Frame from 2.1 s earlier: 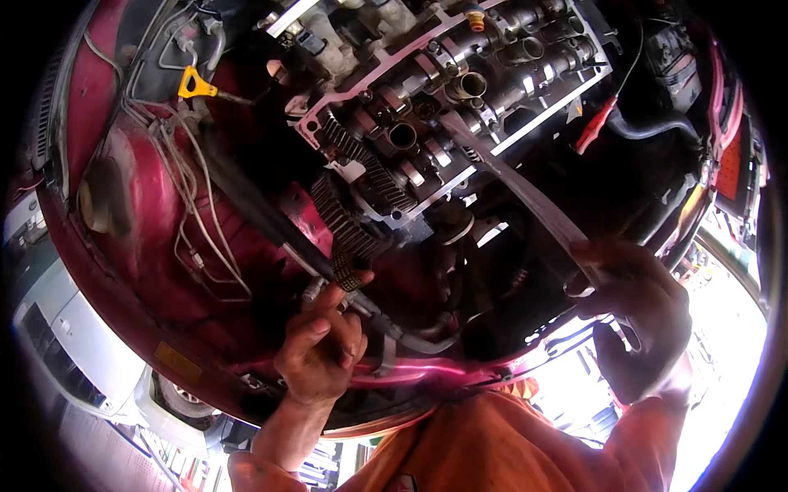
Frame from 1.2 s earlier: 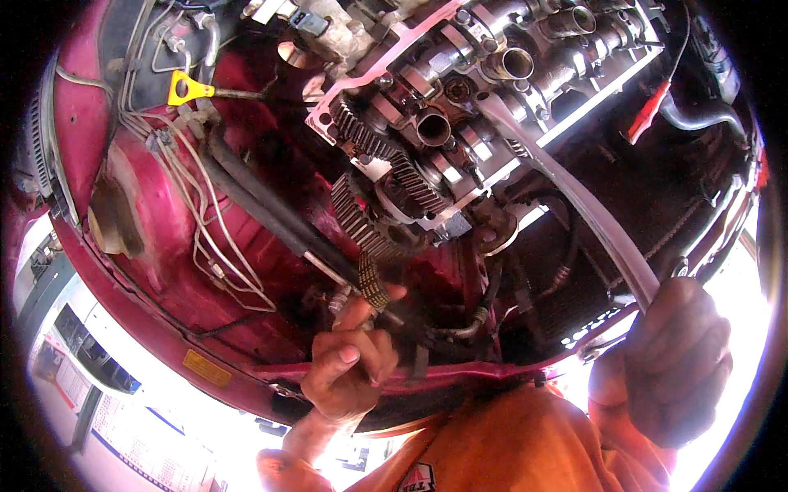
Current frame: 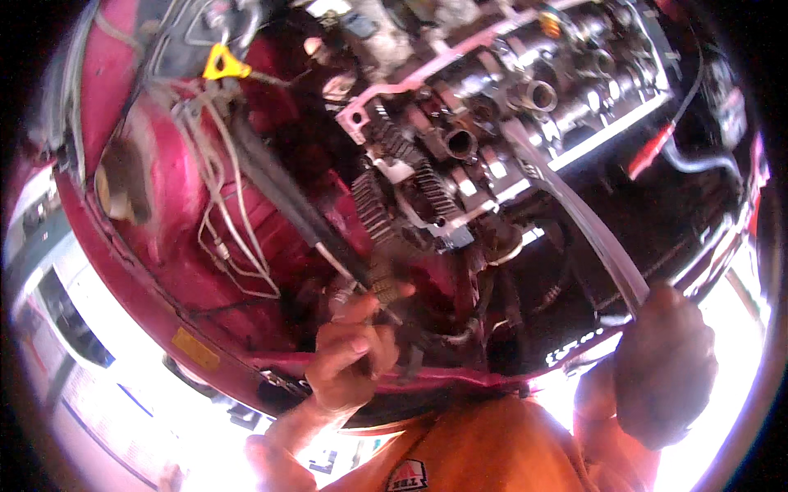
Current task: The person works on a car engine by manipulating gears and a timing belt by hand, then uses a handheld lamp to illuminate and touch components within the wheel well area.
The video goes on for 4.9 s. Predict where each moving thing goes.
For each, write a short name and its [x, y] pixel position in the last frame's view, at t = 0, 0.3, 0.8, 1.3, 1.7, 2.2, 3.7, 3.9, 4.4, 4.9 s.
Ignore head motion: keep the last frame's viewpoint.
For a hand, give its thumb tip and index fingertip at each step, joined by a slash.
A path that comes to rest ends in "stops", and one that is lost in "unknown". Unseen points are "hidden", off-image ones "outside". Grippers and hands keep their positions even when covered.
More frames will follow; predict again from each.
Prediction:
large adjustable wrench: [589, 221] [594, 215] [596, 215] [600, 225] [599, 219] [591, 221] [596, 225] [597, 223] [613, 255] [599, 254]
left hand: [347, 348]/[375, 349] [364, 342]/[406, 294] [368, 350]/[406, 358] [362, 348]/[371, 380] [361, 353]/[377, 374] [357, 352]/[381, 378] [349, 346]/[374, 377] [353, 345]/[379, 375] [346, 331]/[383, 292] [346, 328]/[388, 293]
right hand: [665, 316]/[659, 314] [655, 309]/[670, 318] [658, 295]/[673, 306] [658, 306]/[669, 322] [663, 309]/[674, 329] [659, 328]/[667, 326] [660, 329]/[664, 330] [659, 327]/[661, 330] [686, 438]/[659, 394] [677, 429]/[651, 388]

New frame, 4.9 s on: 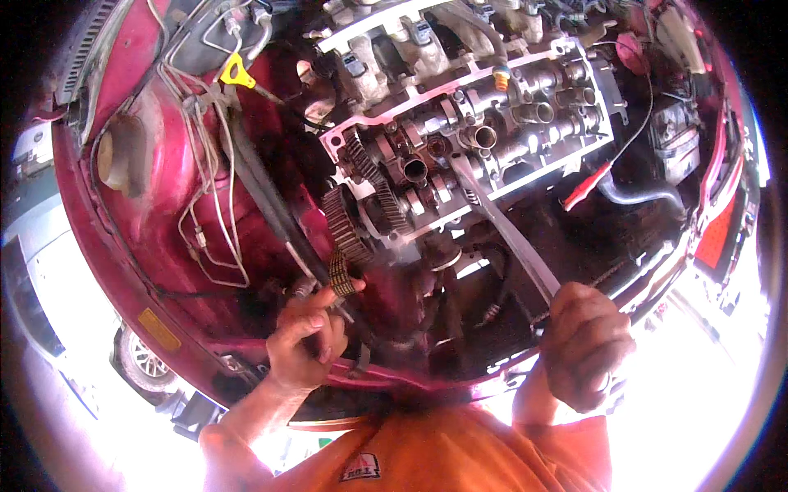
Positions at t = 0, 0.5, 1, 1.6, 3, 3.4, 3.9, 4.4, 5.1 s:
large adjustable wrench: [523, 252] [537, 253] [678, 393] [595, 397] hidden hidden hidden hidden hidden
black toothed timing belt: [340, 277] [339, 275] [340, 269] hidden hidden hidden [371, 268] [369, 265] [347, 244]
left hand: [307, 311]/[346, 285] [305, 308]/[322, 343] [292, 270]/[298, 306] [225, 199]/[237, 234] [294, 210]/[311, 247] [328, 223]/[335, 260] [347, 264]/[343, 304] [343, 275]/[363, 283] [324, 225]/[320, 216]
right hand: [612, 388]/[583, 369] [624, 402]/[599, 370] [657, 483]/[645, 484] [587, 429]/[589, 425] [574, 421]/[578, 418] [411, 306]/[422, 295] [379, 278]/[389, 257] [359, 281]/[372, 258] [344, 278]/[357, 264]

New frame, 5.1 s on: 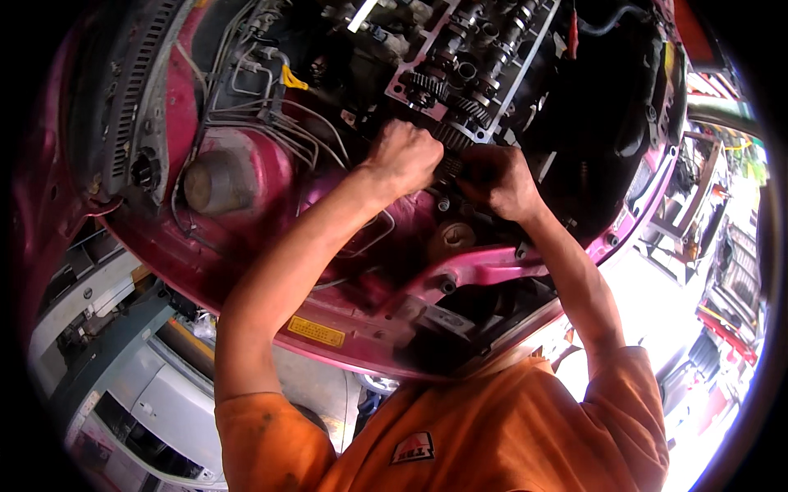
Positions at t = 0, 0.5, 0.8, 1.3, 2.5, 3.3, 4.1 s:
black toothed timing belt: [449, 164] [440, 156] [437, 157] [433, 165] [442, 166] [435, 159] [433, 159]
left hand: [421, 165]/[414, 160] [405, 149]/[396, 139] [401, 150]/[396, 142] [395, 166]/[389, 152] [403, 170]/[397, 158] [395, 160]/[393, 155] [386, 153]/[389, 145]
right hand: [464, 186]/[467, 171] [465, 175]/[465, 150] [469, 178]/[470, 163] [473, 187]/[478, 175] [480, 189]/[490, 177] [471, 177]/[484, 176] [470, 177]/[479, 174]

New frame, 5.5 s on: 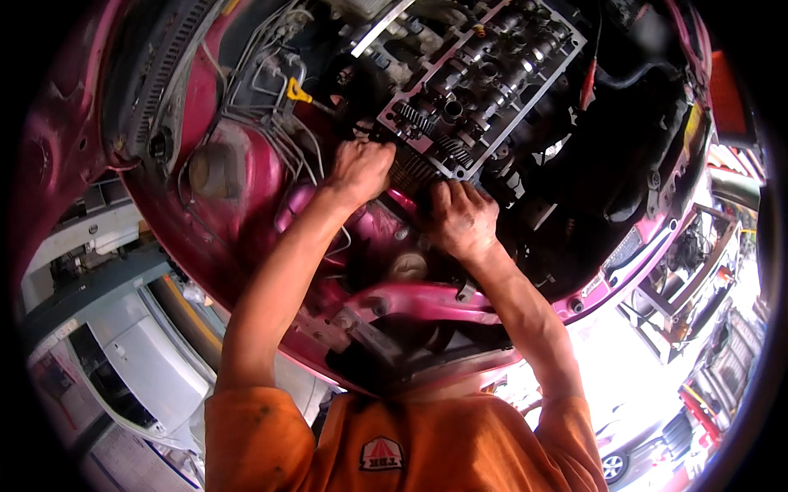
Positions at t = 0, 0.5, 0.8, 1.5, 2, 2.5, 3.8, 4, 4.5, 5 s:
black toothed timing belt: [409, 181] [424, 166] [432, 170] [437, 170] [435, 171] [434, 176] [429, 164] [428, 169] [432, 169] [435, 173]
left hand: [376, 167]/[382, 160] [395, 149]/[395, 145] [400, 148]/[402, 147] [401, 169]/[410, 152] [417, 184]/[433, 145] [414, 188]/[423, 157] [392, 146]/[392, 148] [394, 152]/[391, 152] [394, 158]/[400, 152] [402, 156]/[422, 144]
right hand: [424, 207]/[439, 198] [431, 197]/[449, 180] [437, 194]/[456, 180] [440, 204]/[457, 185] [436, 203]/[457, 184] [441, 207]/[461, 195] [421, 192]/[440, 174] [428, 194]/[448, 178] [436, 205]/[453, 185] [436, 199]/[453, 183]

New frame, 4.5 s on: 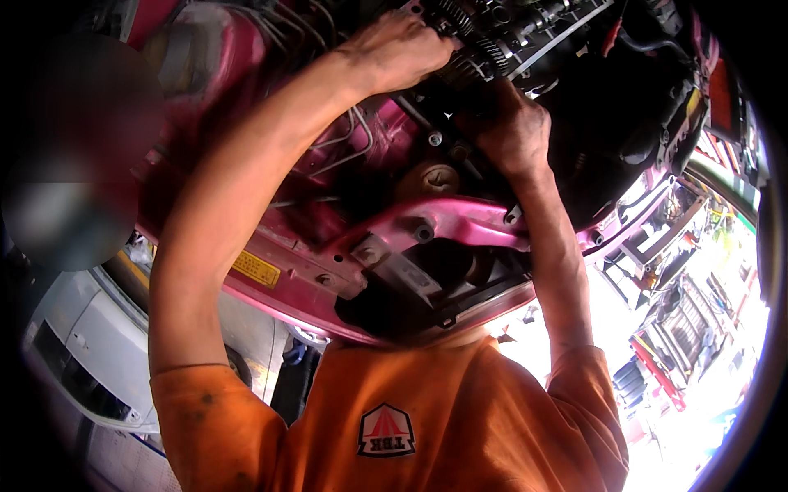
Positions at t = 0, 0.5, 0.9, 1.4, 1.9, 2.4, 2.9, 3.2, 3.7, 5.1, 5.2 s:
black toothed timing belt: [462, 74] [463, 79] [457, 77] [463, 82] [465, 96] [472, 92] [465, 87] [460, 87] [468, 87] [498, 108] [499, 107]
left hand: [415, 56]/[423, 50] [425, 55]/[450, 46] [424, 58]/[449, 53] [465, 82]/[454, 49] [476, 90]/[458, 53] [445, 71]/[450, 63] [432, 58]/[428, 63] [427, 59]/[422, 63] [433, 68]/[429, 66] [479, 67]/[481, 75] [477, 68]/[478, 74]
right hand: [462, 114]/[484, 95] [463, 108]/[483, 94] [454, 111]/[479, 94] [463, 107]/[490, 90] [464, 111]/[490, 119] [480, 119]/[487, 128] [469, 119]/[478, 126] [464, 117]/[472, 125] [466, 116]/[482, 123] [492, 124]/[508, 130] [492, 124]/[508, 131]

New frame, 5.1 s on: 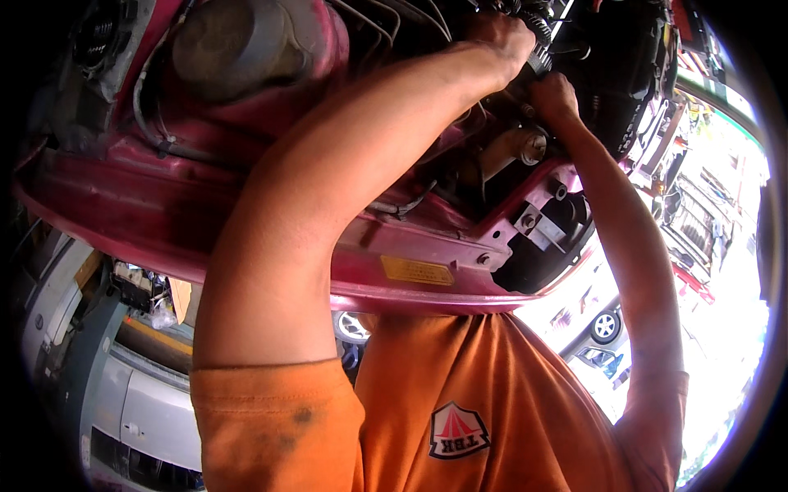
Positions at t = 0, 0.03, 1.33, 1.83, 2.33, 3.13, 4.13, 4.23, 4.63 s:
left hand: [517, 38]/[512, 43] [517, 39]/[511, 43] [508, 45]/[494, 46] [501, 46]/[496, 46] [503, 46]/[499, 45] [517, 34]/[507, 43] [527, 32]/[518, 37] [527, 34]/[518, 38] [513, 39]/[507, 44]
right hand: [527, 85]/[536, 87] [527, 85]/[536, 88] [527, 88]/[535, 90] [527, 88]/[534, 88] [533, 92]/[541, 92] [530, 91]/[542, 93] [546, 89]/[552, 87] [546, 90]/[551, 86] [537, 91]/[541, 88]

